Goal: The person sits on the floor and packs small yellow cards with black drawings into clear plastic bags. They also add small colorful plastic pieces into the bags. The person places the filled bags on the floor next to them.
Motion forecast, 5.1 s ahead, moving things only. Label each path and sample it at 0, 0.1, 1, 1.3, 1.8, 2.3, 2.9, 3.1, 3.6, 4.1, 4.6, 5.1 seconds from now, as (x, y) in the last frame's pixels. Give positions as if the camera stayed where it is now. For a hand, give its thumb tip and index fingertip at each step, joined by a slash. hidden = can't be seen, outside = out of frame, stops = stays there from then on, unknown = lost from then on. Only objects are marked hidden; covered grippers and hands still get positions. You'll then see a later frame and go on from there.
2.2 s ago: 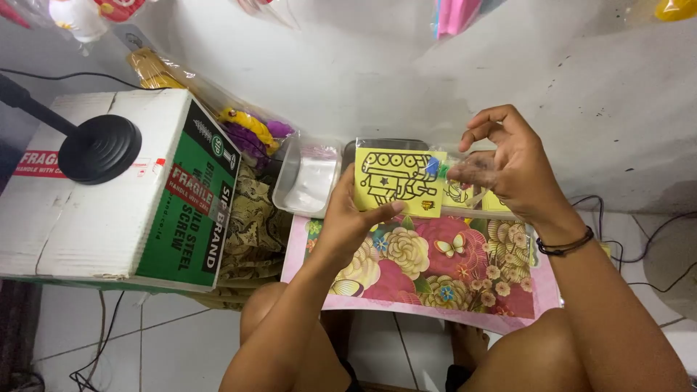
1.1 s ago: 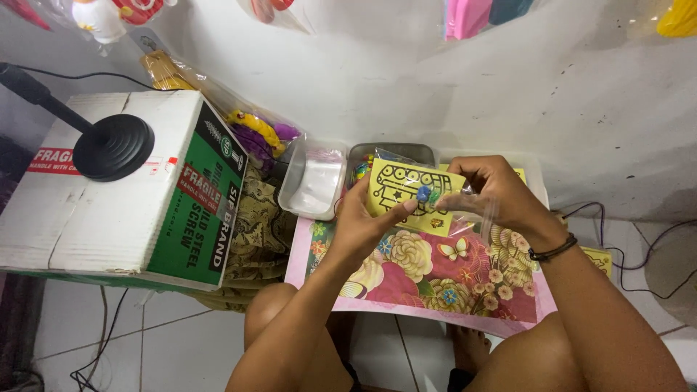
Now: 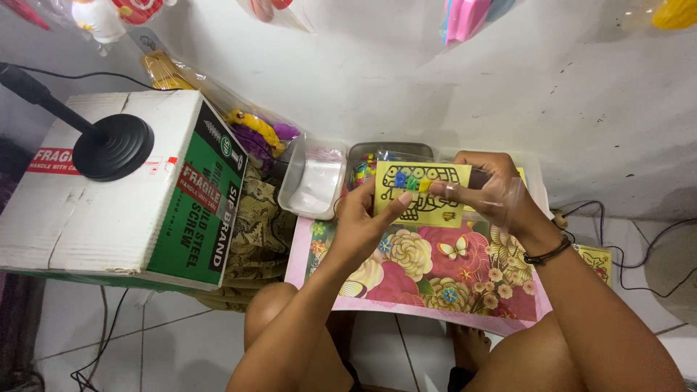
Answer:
yellow card with tank drawing: (420, 194) (426, 195) (430, 200) (425, 193) (403, 163) (431, 198) (422, 194) (421, 193) (431, 192) (427, 190) (421, 193) (421, 195)
clear plastic bag: (430, 194) (434, 195) (438, 199) (434, 192) (408, 153) (430, 192) (421, 192) (421, 192) (431, 192) (427, 190) (421, 193) (421, 195)
bunch of small colorful plastic pieces: (415, 183) (417, 182) (411, 190) (407, 187) (380, 169) (420, 215) (414, 205) (413, 203) (418, 212) (413, 208) (407, 209) (409, 215)
left hand: (407, 198)/(404, 197) (403, 196)/(403, 204) (403, 196)/(407, 189) (401, 189)/(406, 183) (378, 177)/(373, 170) (396, 185)/(377, 149) (387, 180)/(385, 176) (385, 180)/(382, 181) (394, 194)/(384, 155) (390, 193)/(398, 180) (388, 191)/(394, 179) (389, 188)/(377, 171)
right hand: (434, 192)/(452, 194) (436, 190)/(454, 193) (440, 189)/(443, 182) (445, 175)/(449, 170) (463, 160)/(472, 106) (449, 183)/(443, 138) (443, 181)/(434, 169) (440, 183)/(440, 176) (452, 165)/(463, 178) (459, 158)/(452, 158) (451, 171)/(454, 159) (452, 170)/(448, 151)

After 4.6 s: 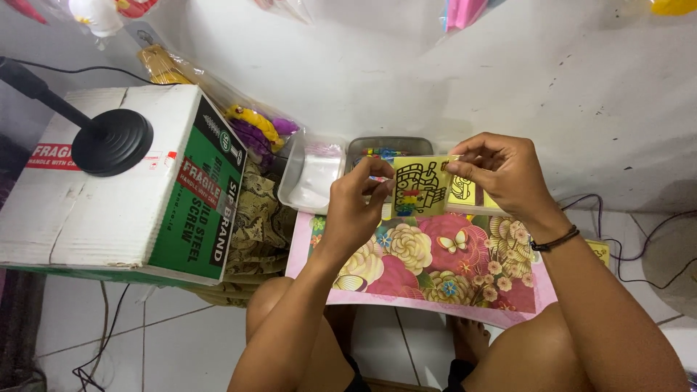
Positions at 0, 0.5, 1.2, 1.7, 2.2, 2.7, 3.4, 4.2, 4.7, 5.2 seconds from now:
yellow card with tank drawing: (421, 186) (421, 189) (426, 186) (418, 183) (418, 175) (450, 158) (470, 178) (428, 203) (426, 197) (601, 197)
clear plastic bag: (421, 186) (421, 189) (426, 186) (418, 183) (418, 175) (449, 158) (468, 178) (428, 203) (426, 197) (601, 197)
bunch of small colorful plastic pieces: (407, 203) (409, 208) (416, 206) (408, 202) (407, 193) (439, 178) (465, 199) (418, 223) (417, 219) (570, 211)
left hand: (388, 184)/(395, 172) (389, 182)/(377, 164) (400, 180)/(372, 142) (383, 180)/(388, 175) (385, 188)/(393, 160) (394, 194)/(398, 174) (409, 232)/(415, 181) (403, 194)/(407, 176) (402, 186)/(402, 169) (414, 216)/(408, 175)
right hand: (451, 164)/(455, 152) (452, 163)/(448, 143) (456, 157)/(443, 154) (448, 172)/(434, 167) (446, 165)/(434, 157) (475, 152)/(465, 138) (493, 167)/(479, 154) (458, 183)/(454, 156) (455, 187)/(450, 141) (640, 205)/(655, 189)

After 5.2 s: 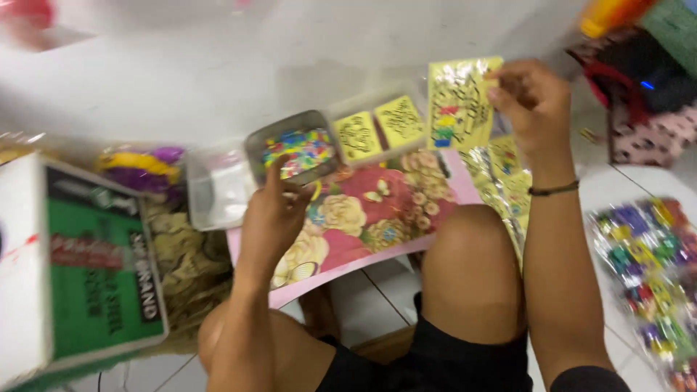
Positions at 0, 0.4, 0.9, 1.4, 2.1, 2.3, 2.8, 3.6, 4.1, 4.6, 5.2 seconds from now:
yellow card with tank drawing: (462, 103) (542, 264) (493, 217) (497, 169) (493, 167) (493, 165) hidden hidden hidden hidden hidden
clear plastic bag: (462, 103) (542, 264) (493, 217) (497, 169) (493, 167) (493, 165) hidden hidden hidden hidden hidden
bunch of small colorful plastic pieces: (444, 126) (468, 184) (485, 223) (496, 183) hidden hidden hidden hidden hidden hidden hidden
clear plastic bag: hidden hidden hidden hidden hidden hidden hidden (208, 195) (231, 183) (181, 201) (276, 164)
left hand: (312, 193)/(289, 158) (317, 208)/(300, 168) (315, 208)/(295, 179) (305, 218)/(285, 189) (309, 218)/(293, 187) (308, 218)/(292, 186) (314, 219)/(303, 199) (321, 250)/(316, 239) (298, 254)/(296, 263) (297, 236)/(288, 229) (257, 168)/(277, 185)
right hand: (492, 97)/(496, 78) (563, 268)/(560, 264) (511, 222)/(515, 209) (516, 171)/(507, 160) (494, 183)/(490, 165) (495, 183)/(492, 165) (494, 153)/(489, 144) (232, 183)/(235, 177) (249, 203)/(243, 199) (200, 192)/(204, 189) (319, 199)/(313, 199)

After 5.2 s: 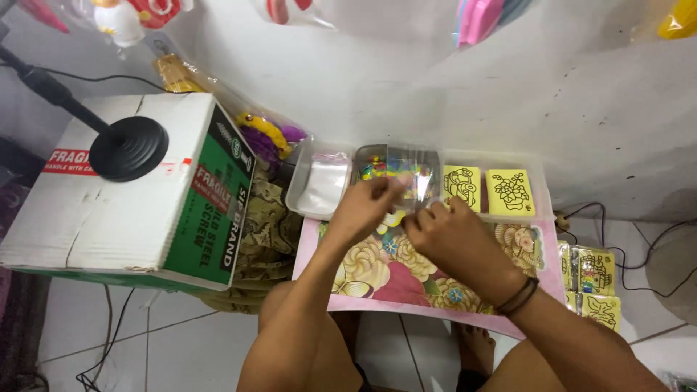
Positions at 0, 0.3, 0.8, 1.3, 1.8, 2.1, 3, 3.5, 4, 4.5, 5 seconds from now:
clear plastic bag: (414, 182) (419, 184) (435, 193) (439, 203) (434, 200) (435, 200) (439, 192) stops
left hand: (403, 180)/(401, 198) (407, 182)/(408, 193) (426, 218)/(414, 211) (428, 216)/(423, 205) (422, 217)/(409, 209) (429, 224)/(417, 218) (427, 223)/(414, 211) stops
right hand: (426, 225)/(419, 223) (414, 242)/(414, 222) (440, 210)/(443, 169) (457, 192)/(460, 191) (459, 190)/(453, 193) (462, 184)/(461, 198) (524, 158)/(521, 156) (495, 205)/(496, 175) (501, 205)/(501, 177) (513, 192)/(499, 177) (508, 180)/(506, 178)

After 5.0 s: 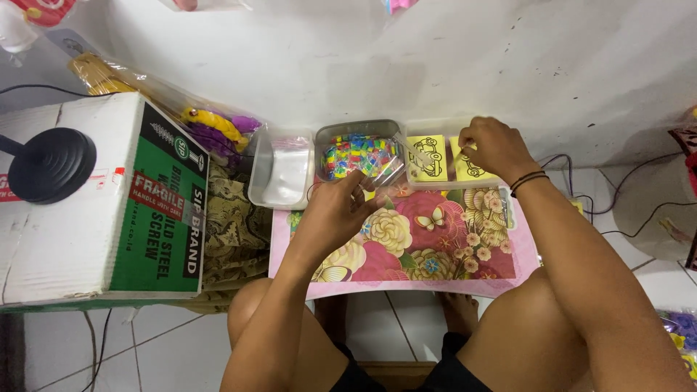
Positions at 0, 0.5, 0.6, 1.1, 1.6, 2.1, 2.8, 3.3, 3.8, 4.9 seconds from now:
clear plastic bag: (391, 171) (391, 170) (390, 172) (392, 172) (391, 185) (394, 187) (386, 177) (387, 174) (386, 179) (392, 184)
yellow card with flower drawing: (470, 156) (443, 122) (446, 116) (461, 97) (449, 104) (436, 113) (422, 121) (420, 123) (430, 118) (419, 136)
left hand: (381, 203)/(371, 194) (379, 204)/(369, 194) (382, 207)/(372, 197) (382, 210)/(375, 198) (384, 215)/(384, 211) (390, 219)/(388, 209) (388, 213)/(380, 204) (384, 205)/(379, 204) (386, 210)/(381, 211) (378, 205)/(377, 201)
right hand: (469, 150)/(468, 148) (466, 121)/(485, 86) (470, 120)/(491, 76) (479, 119)/(494, 98) (468, 121)/(478, 104) (463, 115)/(489, 91) (467, 120)/(475, 107) (466, 119)/(477, 104) (472, 116)/(483, 102) (462, 130)/(473, 104)

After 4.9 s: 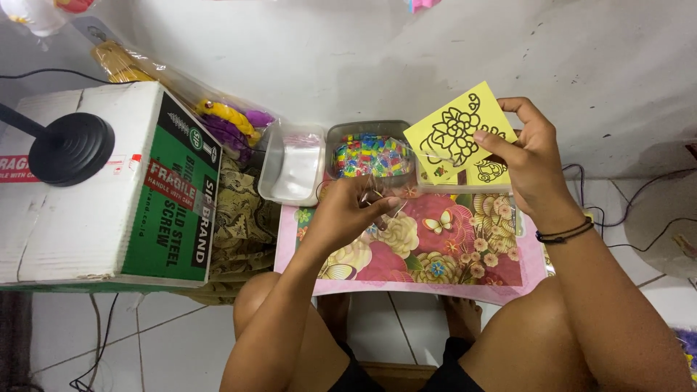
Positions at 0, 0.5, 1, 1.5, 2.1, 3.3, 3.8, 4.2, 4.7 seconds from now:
clear plastic bag: (403, 185) (403, 183) (402, 198) (404, 184) (406, 194) (434, 176) (431, 182) (423, 191) (421, 209)
yellow card with flower drawing: (460, 132) (454, 133) (459, 129) (449, 135) (466, 121) (443, 165) (429, 188) (421, 195) (419, 213)
left hand: (389, 205)/(387, 201) (393, 205)/(391, 200) (401, 204)/(386, 210) (404, 204)/(394, 211) (402, 210)/(388, 206) (411, 206)/(417, 202) (414, 197)/(418, 189) stops
right hand: (477, 134)/(490, 108) (470, 133)/(482, 108) (482, 137)/(488, 106) (474, 145)/(482, 121) (492, 133)/(502, 113) (459, 156)/(463, 128) (454, 152)/(441, 146) (451, 158)/(438, 153) (445, 176)/(438, 175)

